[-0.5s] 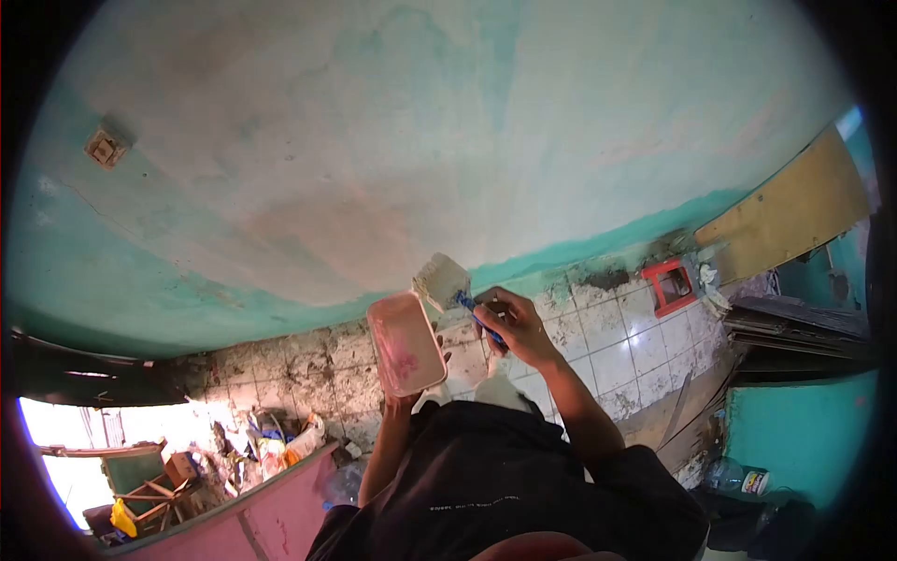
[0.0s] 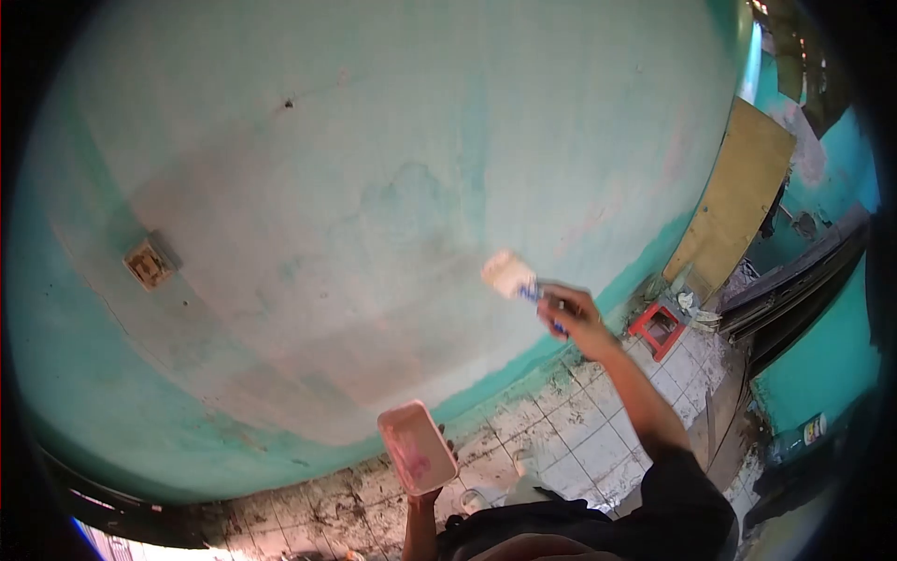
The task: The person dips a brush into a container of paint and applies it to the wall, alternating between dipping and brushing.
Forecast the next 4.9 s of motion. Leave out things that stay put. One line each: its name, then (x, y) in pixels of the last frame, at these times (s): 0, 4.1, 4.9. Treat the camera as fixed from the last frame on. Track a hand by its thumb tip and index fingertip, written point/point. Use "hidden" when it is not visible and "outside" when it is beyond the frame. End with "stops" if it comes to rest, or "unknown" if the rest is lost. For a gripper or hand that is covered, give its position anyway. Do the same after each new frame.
pink plastic paint container: (418, 447) (455, 388) (462, 378)
blue-handled paintbrush: (523, 288) outside outside
left hand: (401, 452)/(424, 427) (432, 390)/(452, 370) (440, 383)/(459, 360)
right hand: (541, 308)/(531, 290) outside outside

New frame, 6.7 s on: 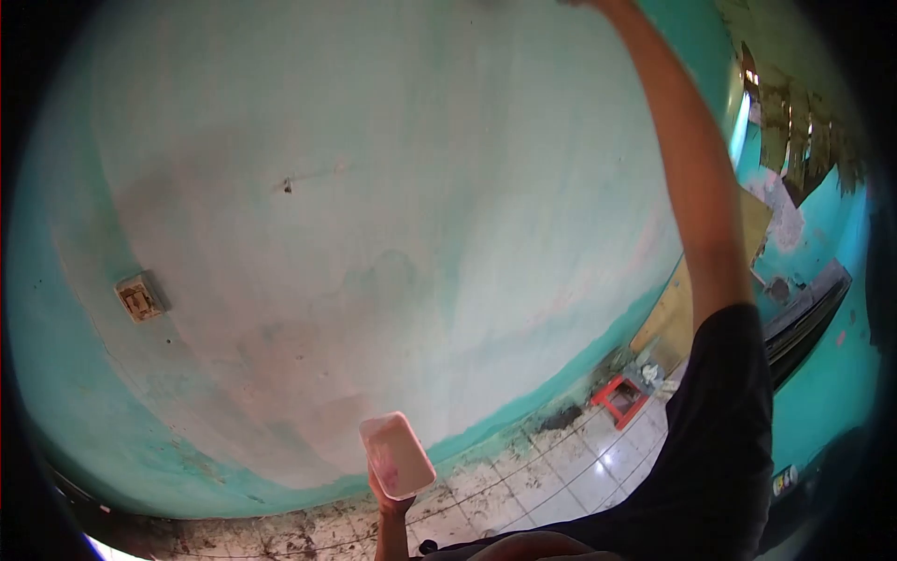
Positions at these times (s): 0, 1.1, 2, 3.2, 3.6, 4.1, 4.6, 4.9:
pink plastic paint container: hidden (388, 488) (409, 474) (395, 483) (391, 486) (396, 511) (389, 522) (400, 520)
blue-handled paintbrush: hidden (467, 297) (455, 390) (453, 383) (411, 441) (389, 503) (381, 515) (385, 508)

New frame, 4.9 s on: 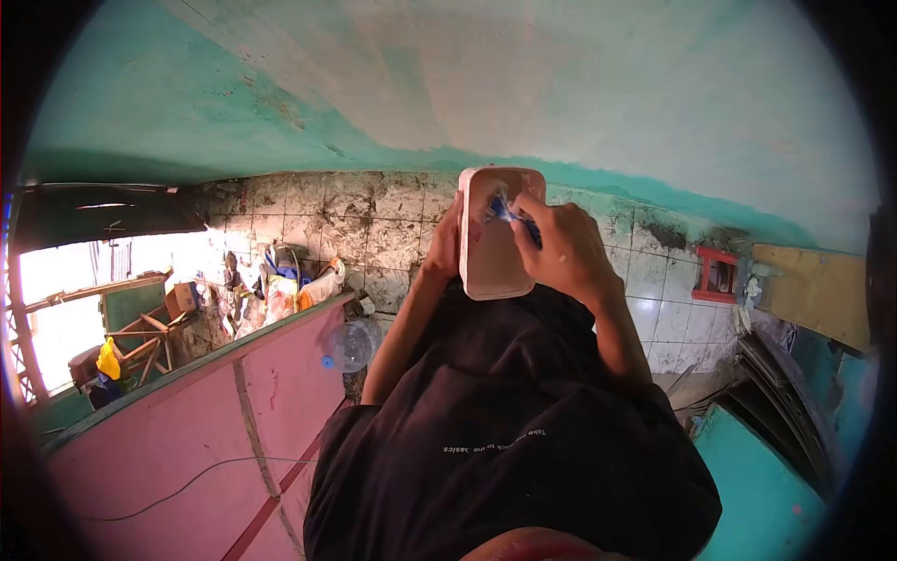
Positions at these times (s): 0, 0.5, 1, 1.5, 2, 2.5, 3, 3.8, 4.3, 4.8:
pink plastic paint container: (500, 233) (567, 223) (605, 249) (582, 260) (493, 279) (494, 292) (505, 286) (503, 285) (519, 285) (510, 288)
blue-handled paintbrush: (500, 209) (583, 224) (643, 266) (633, 267) (578, 226) (572, 178) (565, 175) (563, 187) (611, 142) (573, 171)
left hand: (455, 191)/(496, 187) (543, 182)/(562, 180) (582, 218)/(598, 212) (548, 246)/(569, 240) (467, 264)/(483, 261) (474, 283)/(481, 278) (485, 276)/(493, 271) (480, 272)/(492, 268) (497, 269)/(511, 265) (487, 271)/(502, 268)
right hand: (518, 231)/(521, 221) (599, 231)/(601, 224) (658, 281)/(654, 275) (647, 279)/(641, 275) (573, 235)/(571, 240) (570, 180)/(567, 188) (566, 178)/(564, 185) (564, 184)/(561, 196) (606, 153)/(599, 165) (577, 173)/(574, 186)

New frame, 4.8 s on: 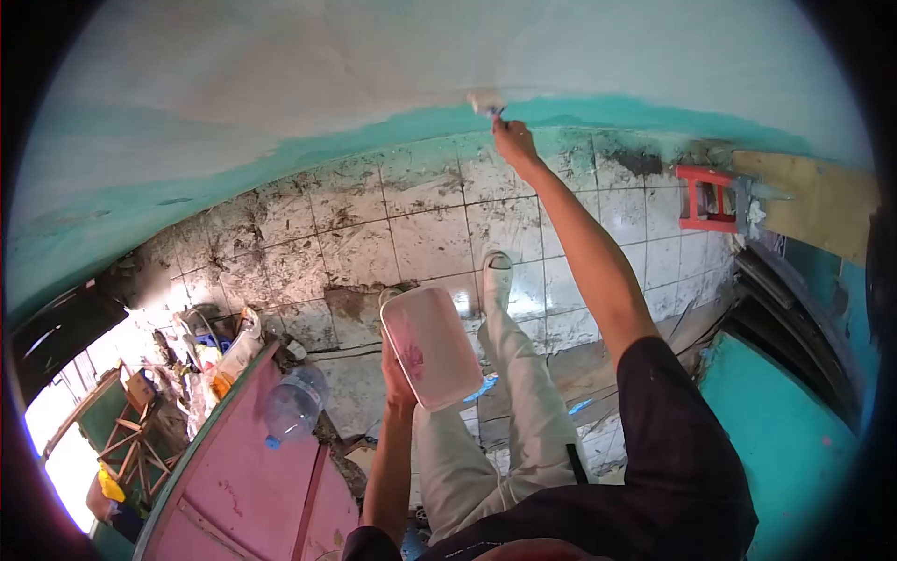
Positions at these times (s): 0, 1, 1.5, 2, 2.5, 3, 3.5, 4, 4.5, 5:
pink plastic paint container: (432, 348) (419, 349) (390, 369) (399, 373) (377, 380) (369, 383) (362, 392) (349, 391) (339, 407) (353, 360)
blue-handled paintbrush: (493, 112) (501, 90) outside (533, 65) (500, 115) outside outside (523, 51) (504, 64) hidden
left hand: (386, 334)/(412, 316) (374, 340)/(397, 318) (333, 359)/(362, 338) (350, 362)/(374, 336) (326, 370)/(349, 344) (320, 367)/(339, 337) (308, 372)/(347, 344) (293, 379)/(322, 354) (284, 393)/(314, 370) (288, 345)/(317, 302)
right hand: (501, 114)/(500, 135) (503, 91)/(498, 113) (654, 5)/(614, 40) (538, 76)/(531, 102) (506, 108)/(507, 124) (595, 30)/(568, 57) outside/(588, 44) (522, 63)/(521, 96) (507, 79)/(510, 65) unknown

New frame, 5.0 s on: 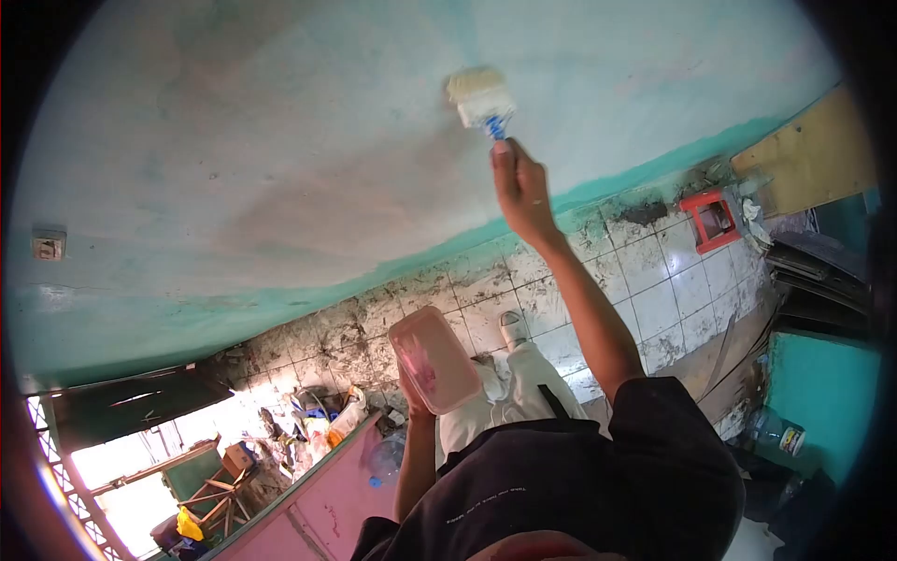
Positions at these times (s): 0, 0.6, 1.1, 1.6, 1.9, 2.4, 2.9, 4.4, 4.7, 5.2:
pink plastic paint container: (436, 360) (410, 338) (365, 313) (380, 316) (400, 324) (422, 369) (450, 371) (480, 368) (478, 368) (450, 365)
blue-handled paintbrush: (492, 121) (488, 136) (518, 149) (502, 179) (490, 139) (530, 282) (533, 304) (505, 234) (502, 207) (521, 96)
left hand: (405, 354)/(418, 336) (374, 335)/(388, 314) (330, 316)/(344, 292) (339, 317)/(353, 292) (358, 324)/(373, 296) (389, 370)/(399, 351) (425, 370)/(438, 357) (453, 369)/(463, 357) (451, 363)/(462, 351) (419, 360)/(434, 344)
right hand: (500, 152)/(498, 175) (499, 162)/(491, 183) (514, 173)/(516, 175) (495, 187)/(505, 200) (489, 164)/(496, 170) (527, 287)/(531, 300) (536, 311)/(538, 317) (505, 233)/(508, 244) (503, 209)/(510, 222) (522, 130)/(523, 148)

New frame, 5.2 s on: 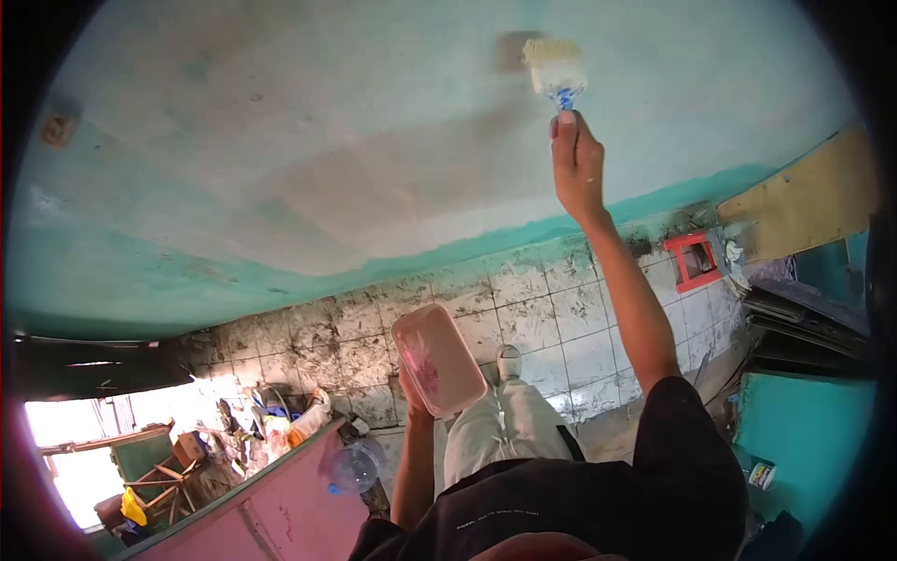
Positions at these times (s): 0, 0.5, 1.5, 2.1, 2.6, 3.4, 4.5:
pink plastic paint container: (439, 360) (408, 361) (512, 296) (528, 278) (421, 301) (342, 292) (380, 276)
blue-handled paintbrush: (562, 91) (532, 96) (569, 303) (584, 281) (547, 209) (502, 227) (511, 186)
left hand: (407, 351)/(424, 337) (367, 357)/(391, 331) (447, 290)/(479, 253) (473, 274)/(495, 240) (394, 306)/(413, 267) (331, 291)/(350, 261) (370, 277)/(381, 249)
right hand: (560, 118)/(556, 137) (543, 123)/(537, 144) (591, 305)/(599, 292) (614, 277)/(617, 273) (555, 223)/(541, 230) (508, 225)/(503, 237) (517, 194)/(515, 201)

